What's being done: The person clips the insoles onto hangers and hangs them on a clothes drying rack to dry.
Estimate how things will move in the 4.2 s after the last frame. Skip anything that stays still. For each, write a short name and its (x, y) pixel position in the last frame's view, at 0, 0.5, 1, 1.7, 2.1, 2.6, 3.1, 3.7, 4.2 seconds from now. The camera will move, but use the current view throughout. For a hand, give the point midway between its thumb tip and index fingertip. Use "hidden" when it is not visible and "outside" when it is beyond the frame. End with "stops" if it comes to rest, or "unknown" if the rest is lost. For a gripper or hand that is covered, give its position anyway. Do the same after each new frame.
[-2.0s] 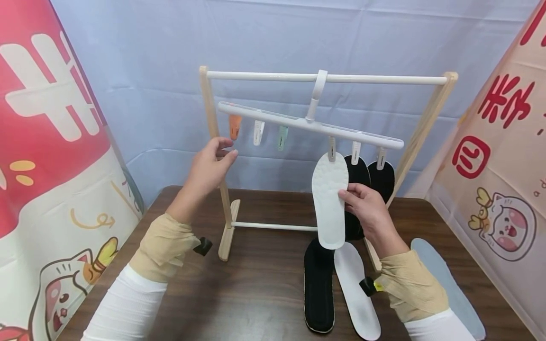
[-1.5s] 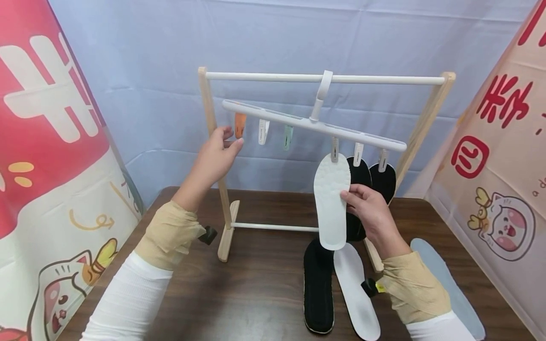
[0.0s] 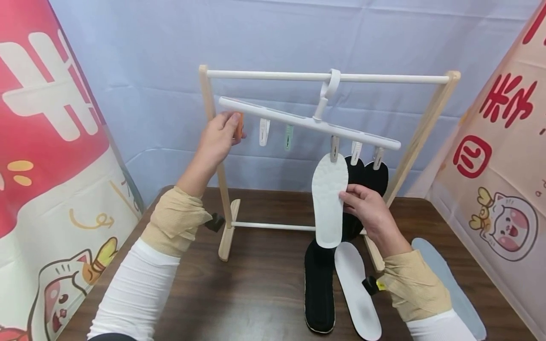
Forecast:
white textured insole: (329, 199) (327, 195) (324, 182) stops
left hand: (246, 117) (245, 121) (245, 124) (247, 131) (247, 137) stops
right hand: (345, 192) (345, 198) (353, 216) (362, 234) (371, 242) (380, 251) (390, 258) (398, 265) (411, 271)

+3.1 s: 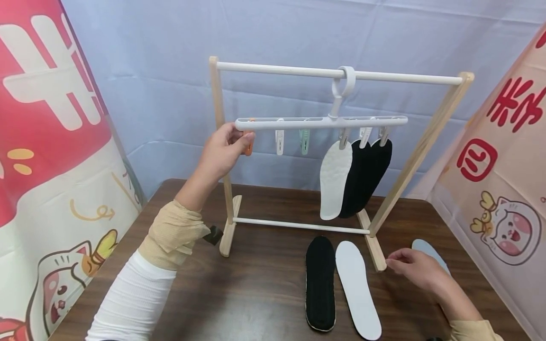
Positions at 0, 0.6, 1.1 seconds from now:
right hand: (394, 258) (401, 266) (414, 272)

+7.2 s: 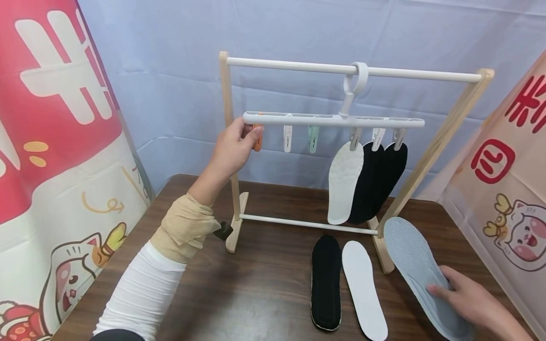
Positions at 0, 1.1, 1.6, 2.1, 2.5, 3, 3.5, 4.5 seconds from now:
blue-gray insole: hidden (406, 276) (394, 275) (387, 275) (382, 274) (379, 273) (375, 273) (372, 275)

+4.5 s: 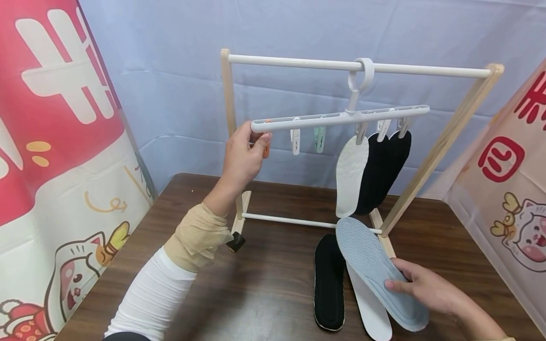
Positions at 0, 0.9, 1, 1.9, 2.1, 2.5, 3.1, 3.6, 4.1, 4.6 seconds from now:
blue-gray insole: (380, 273) (375, 272) (373, 272) (364, 266) (364, 266) (362, 265) (361, 265) (362, 266) (361, 267) (357, 264)
right hand: (390, 278) (383, 275) (381, 273) (373, 270) (372, 270) (369, 269) (369, 269) (369, 269) (370, 271) (366, 267)

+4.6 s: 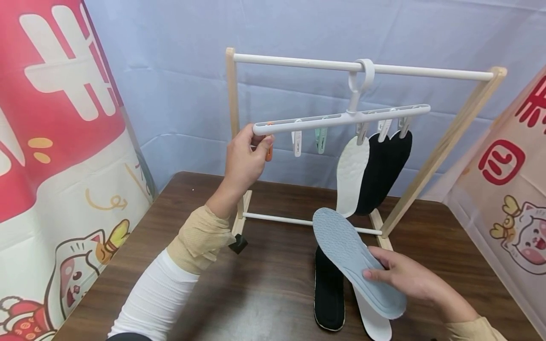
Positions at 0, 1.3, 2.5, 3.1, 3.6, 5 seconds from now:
blue-gray insole: (357, 262) (347, 256) (338, 248) (332, 244) (327, 240) (311, 230)
right hand: (365, 265) (355, 257) (345, 252) (339, 245) (335, 243) (320, 236)

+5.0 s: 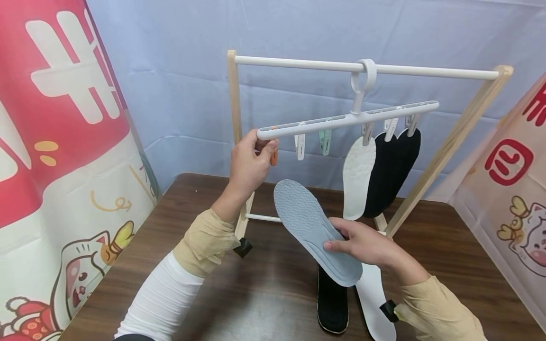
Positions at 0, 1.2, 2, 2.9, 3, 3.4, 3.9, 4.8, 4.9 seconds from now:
blue-gray insole: (317, 232) (306, 226) (303, 220) (296, 217) stops
right hand: (326, 238) (317, 232) (313, 226) (306, 222) stops

